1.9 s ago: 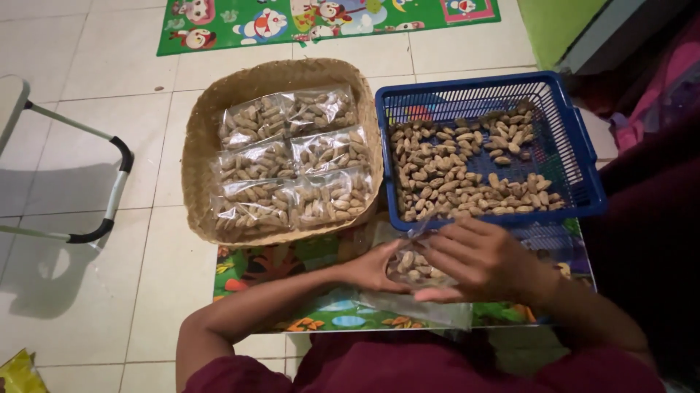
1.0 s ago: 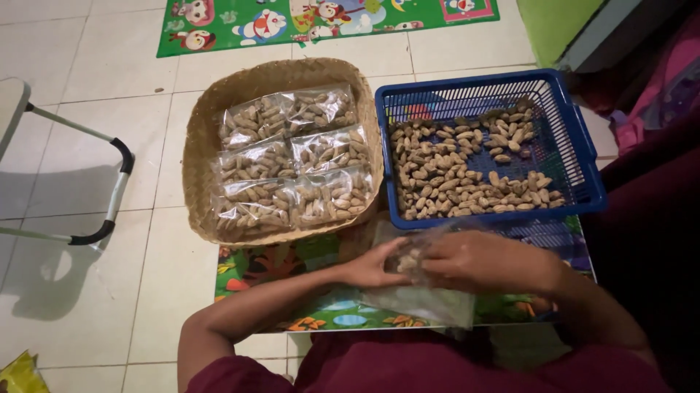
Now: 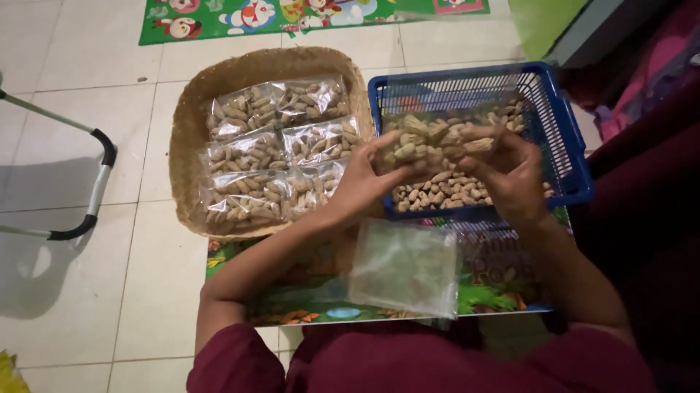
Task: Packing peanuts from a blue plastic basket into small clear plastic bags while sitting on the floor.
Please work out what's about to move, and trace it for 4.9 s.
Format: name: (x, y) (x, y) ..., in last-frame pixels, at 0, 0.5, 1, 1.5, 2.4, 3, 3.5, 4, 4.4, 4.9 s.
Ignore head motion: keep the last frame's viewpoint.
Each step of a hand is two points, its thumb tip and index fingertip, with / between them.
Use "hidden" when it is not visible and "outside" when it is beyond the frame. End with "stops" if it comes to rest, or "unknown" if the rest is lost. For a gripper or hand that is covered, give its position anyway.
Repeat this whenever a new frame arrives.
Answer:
clear plastic bag partly filled with peanuts: (440, 135) (440, 142) (443, 149) (445, 153) (458, 229) (428, 242) stops
left hand: (423, 168)/(418, 130) (430, 170)/(424, 132) (434, 179)/(434, 135) (435, 180)/(439, 147) (443, 258)/(471, 215) (416, 269)/(432, 236) (415, 254)/(433, 227) (420, 261)/(435, 216) (421, 261)/(434, 217) (416, 267)/(433, 215)
right hand: (456, 164)/(470, 145) (453, 168)/(464, 125) (445, 165)/(452, 134) (434, 167)/(445, 147) (450, 143)/(446, 130) (451, 184)/(438, 170) (450, 147)/(449, 135) (532, 160)/(574, 147) (481, 148)/(469, 130) (455, 177)/(442, 169)

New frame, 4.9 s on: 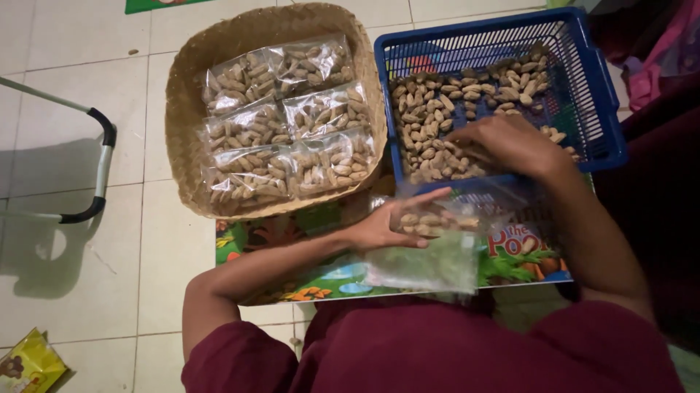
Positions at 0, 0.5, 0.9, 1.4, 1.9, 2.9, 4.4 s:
right hand: (468, 150)/(454, 142) (491, 152)/(473, 141) (472, 106)/(458, 91) (467, 149)/(458, 145) (508, 146)/(501, 129) (466, 124)/(458, 116) (470, 119)/(472, 105)

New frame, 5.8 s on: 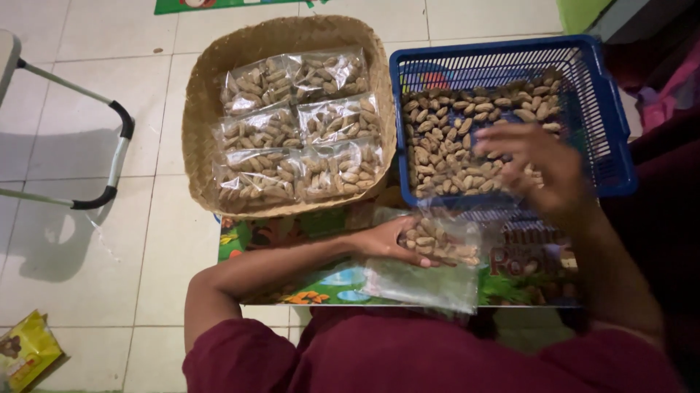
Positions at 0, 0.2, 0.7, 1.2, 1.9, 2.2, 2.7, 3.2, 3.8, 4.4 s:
left hand: (425, 267)/(449, 228) (428, 269)/(452, 230) (425, 269)/(455, 215) (424, 270)/(453, 223) (424, 269)/(453, 219) (424, 269)/(452, 216) (423, 271)/(449, 219) (425, 270)/(457, 222) (424, 270)/(456, 215) (423, 271)/(449, 225)
right hand: (503, 166)/(486, 150) (477, 199)/(454, 165) (470, 186)/(458, 157) (501, 127)/(500, 116) (494, 157)/(494, 122) (508, 165)/(504, 157) (515, 147)/(525, 126) (478, 154)/(468, 132) (477, 175)/(476, 168) (500, 177)/(503, 155)

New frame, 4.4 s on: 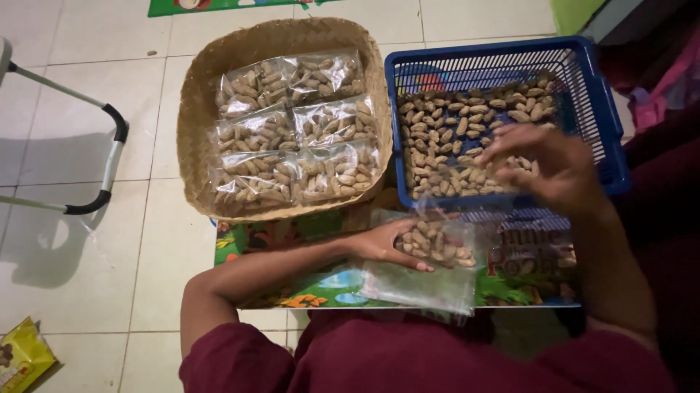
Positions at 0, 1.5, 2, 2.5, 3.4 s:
right hand: (499, 175)/(502, 153) (495, 165)/(509, 146) (482, 145)/(489, 137) (481, 158)/(474, 129) (482, 160)/(474, 130)

